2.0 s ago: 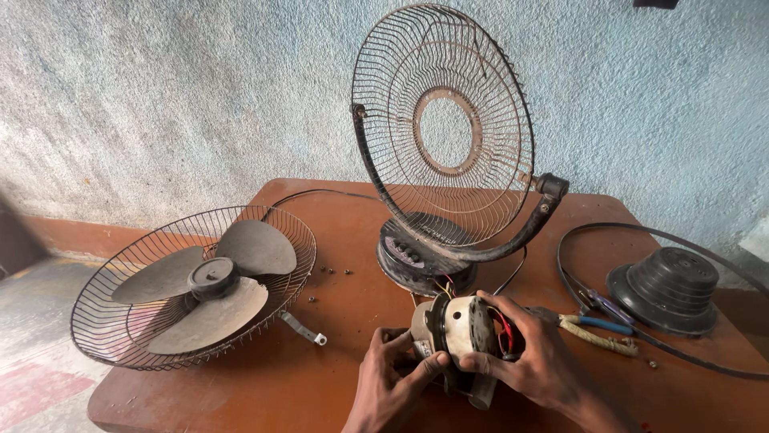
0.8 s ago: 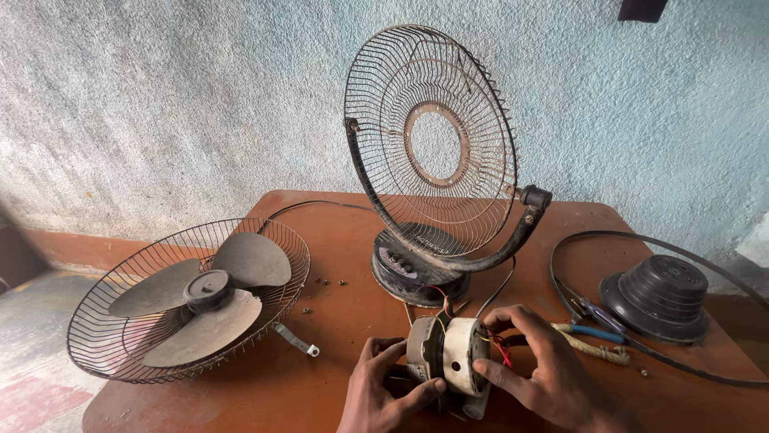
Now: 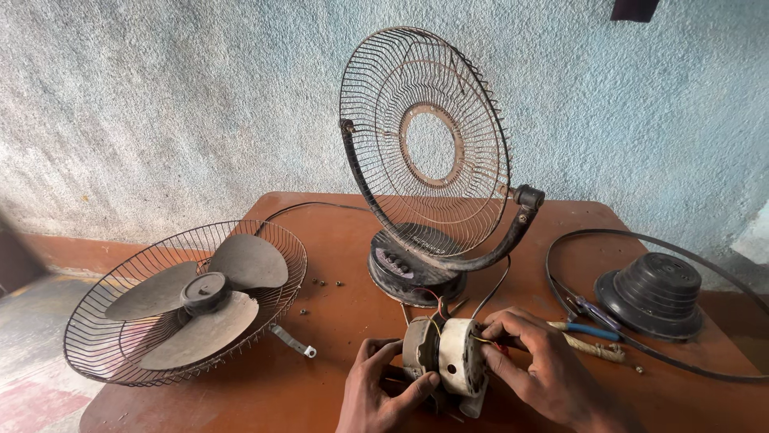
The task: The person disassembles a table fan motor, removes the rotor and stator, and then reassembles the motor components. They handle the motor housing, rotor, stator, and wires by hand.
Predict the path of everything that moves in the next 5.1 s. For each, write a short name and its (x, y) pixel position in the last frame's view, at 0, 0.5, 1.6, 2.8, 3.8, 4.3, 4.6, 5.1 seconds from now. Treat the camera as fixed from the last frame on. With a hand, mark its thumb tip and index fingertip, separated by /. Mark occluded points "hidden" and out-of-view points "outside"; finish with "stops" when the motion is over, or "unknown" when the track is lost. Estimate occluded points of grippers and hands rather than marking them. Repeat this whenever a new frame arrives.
white round motor end cover: (461, 356) (462, 357) (465, 365) (453, 371) (455, 375) (455, 368) (439, 354) (443, 350)
left hand: (435, 379)/(408, 342) (437, 383)/(410, 344) (424, 370)/(415, 340) (455, 393)/(414, 330) (456, 390)/(419, 335) (415, 348)/(410, 326) (406, 331)/(410, 335) (405, 326)/(411, 333)
right hand: (484, 350)/(484, 337) (486, 347)/(486, 344) (500, 336)/(494, 342) (472, 370)/(480, 381) (488, 369)/(508, 378) (426, 399)/(472, 326) (442, 396)/(433, 307) (451, 393)/(432, 307)

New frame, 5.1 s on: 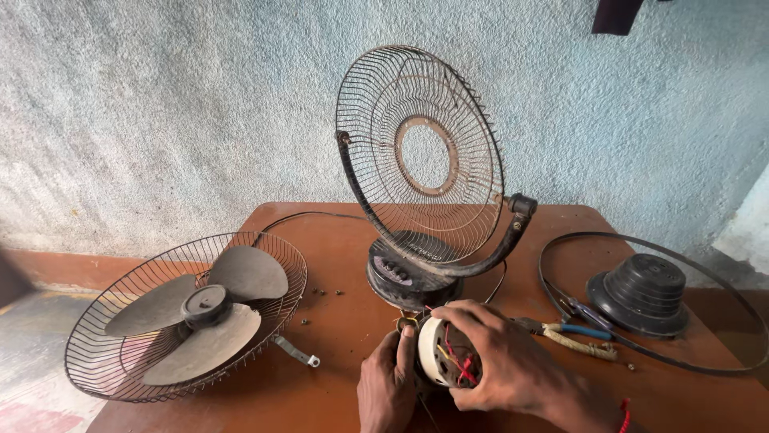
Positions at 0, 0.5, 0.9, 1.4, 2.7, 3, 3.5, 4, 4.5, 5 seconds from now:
grey fan motor body with copper stator windings: (412, 349) (427, 352) (436, 356) (444, 351) (461, 335) stops
white round motor end cover: (446, 352) (476, 332) (512, 321) (502, 346) (515, 348) (516, 348) (504, 335) (509, 336) (520, 348) (506, 337)
left hand: (407, 330)/(413, 336) (399, 326)/(405, 338) (400, 326)/(406, 346) (415, 337)/(401, 305) (539, 358)/(485, 282) (542, 385)/(475, 274) (529, 375)/(479, 277) (522, 369)/(491, 275) (518, 330)/(503, 292) (536, 367)/(496, 300)
right hand: (455, 394)/(434, 310) (484, 378)/(456, 294) (508, 365)/(498, 279) (513, 375)/(495, 309) (520, 384)/(510, 308) (523, 394)/(508, 311) (520, 375)/(505, 328) (548, 352)/(515, 328) (554, 334)/(522, 321) (546, 333)/(528, 328)

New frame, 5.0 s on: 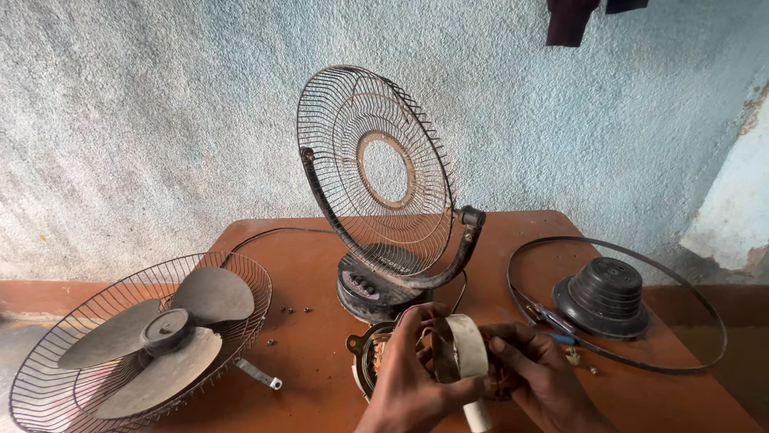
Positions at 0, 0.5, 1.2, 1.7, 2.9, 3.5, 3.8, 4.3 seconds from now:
white round motor end cover: (460, 350) (449, 340) (451, 344) (443, 343) (436, 342) (414, 358) (401, 365) (388, 365)
left hand: (479, 381)/(446, 313) (454, 365)/(438, 305) (434, 318)/(449, 301) (417, 298)/(434, 302) (408, 291)/(415, 299) (403, 331)/(384, 329) (394, 344)/(379, 339) (376, 347)/(372, 339)
right hand: (503, 343)/(487, 338) (499, 338)/(479, 336) (479, 350)/(469, 338) (436, 396)/(470, 303) (418, 382)/(438, 293) (400, 399)/(415, 307) (396, 415)/(411, 316) (388, 418)/(398, 309)

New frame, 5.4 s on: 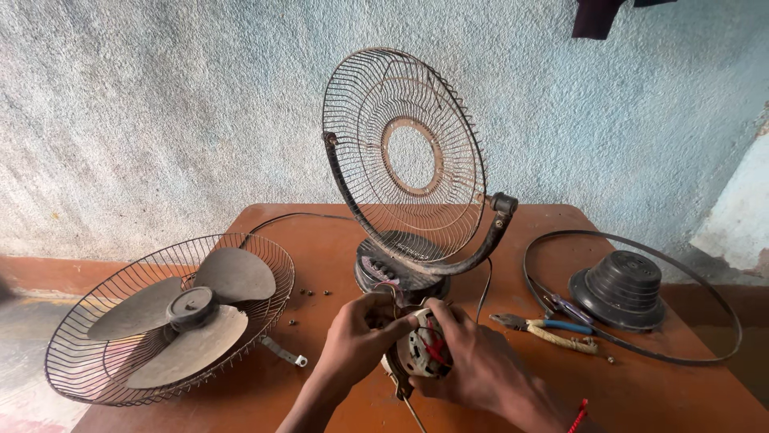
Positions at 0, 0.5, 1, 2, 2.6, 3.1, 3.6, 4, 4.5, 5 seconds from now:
grey fan motor body with copper stator windings: (395, 361) (402, 335) (411, 346) (364, 327) stops
white round motor end cover: (424, 344) (440, 338) (447, 355) (394, 338) (391, 342) (397, 342) (393, 338) stops
left hand: (411, 320)/(400, 304) (415, 354)/(414, 332) (453, 383)/(408, 335) (409, 368)/(345, 321) (364, 341)/(346, 326) (368, 342)/(349, 329) (364, 336)/(346, 326) (362, 335)/(345, 327) (391, 352)/(348, 326) (391, 349)/(351, 330)
right hand: (415, 387)/(430, 296) (428, 375)/(441, 301) (435, 396)/(453, 312) (418, 357)/(393, 297) (386, 368)/(396, 295) (387, 376)/(408, 301) (388, 379)/(408, 303) (414, 346)/(420, 336) (397, 353)/(409, 342) (418, 339)/(423, 335)

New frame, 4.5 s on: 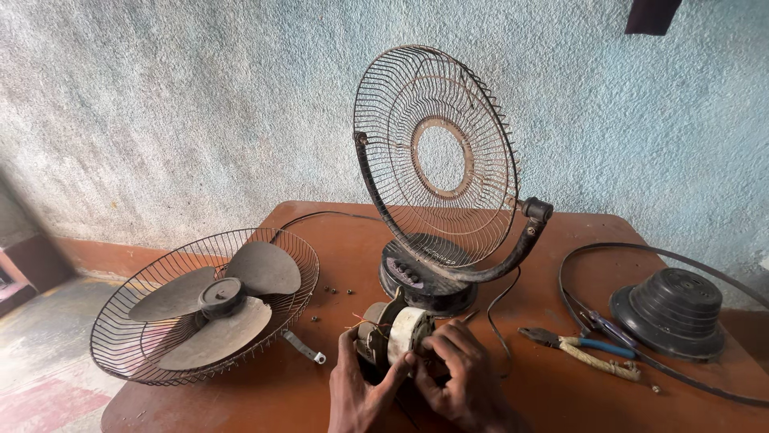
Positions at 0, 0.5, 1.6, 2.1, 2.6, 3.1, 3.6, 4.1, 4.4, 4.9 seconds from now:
left hand: (409, 356)/(366, 326) (408, 353)/(369, 330) (408, 350)/(365, 325) (408, 353)/(366, 327) (410, 353)/(366, 325) (423, 369)/(370, 326) (426, 359)/(366, 322) (418, 363)/(369, 324) stops
right hand: (415, 358)/(428, 348) (437, 345)/(442, 341) (474, 318)/(481, 310) (423, 365)/(426, 358) (429, 357)/(432, 353) (436, 348)/(435, 347) (448, 342)/(449, 347) (426, 360)/(432, 351) (435, 353)/(441, 355) (429, 360)/(434, 347)

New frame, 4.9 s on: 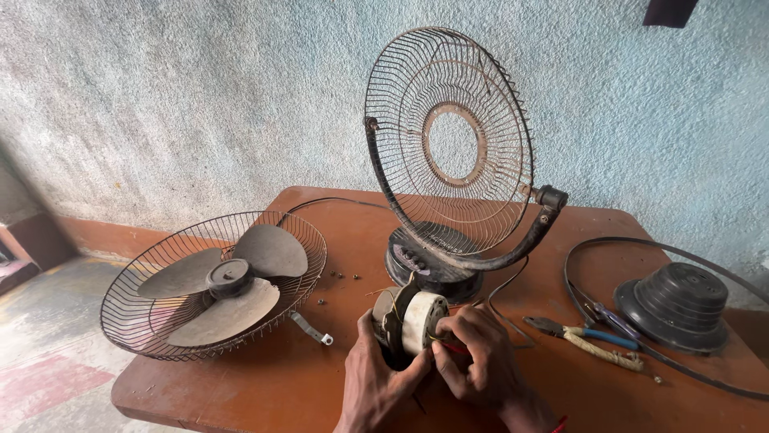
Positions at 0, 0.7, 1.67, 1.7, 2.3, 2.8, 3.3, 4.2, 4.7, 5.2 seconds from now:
grey fan motor body with copper stator windings: (390, 316) (390, 317) (392, 317) (392, 317) (391, 313) (392, 313) (394, 313) (399, 314) (404, 315) (406, 318)
white round motor end cover: (424, 324) (424, 324) (426, 326) (426, 326) (424, 325) (425, 326) (426, 327) (433, 335) (446, 335) (479, 348)
left hand: (429, 350)/(374, 308) (429, 348)/(378, 310) (394, 329)/(379, 314) (394, 329)/(378, 315) (392, 327)/(379, 315) (393, 328)/(379, 312) (395, 331)/(381, 313) (397, 333)/(385, 325) (397, 330)/(387, 317) (409, 334)/(383, 309)
right hand: (439, 345)/(444, 332) (446, 334)/(447, 334) (442, 346)/(453, 337) (439, 348)/(453, 339) (440, 337)/(449, 333) (425, 363)/(422, 298) (424, 361)/(425, 285) (431, 368)/(428, 306) (435, 366)/(443, 304) (460, 379)/(480, 307)

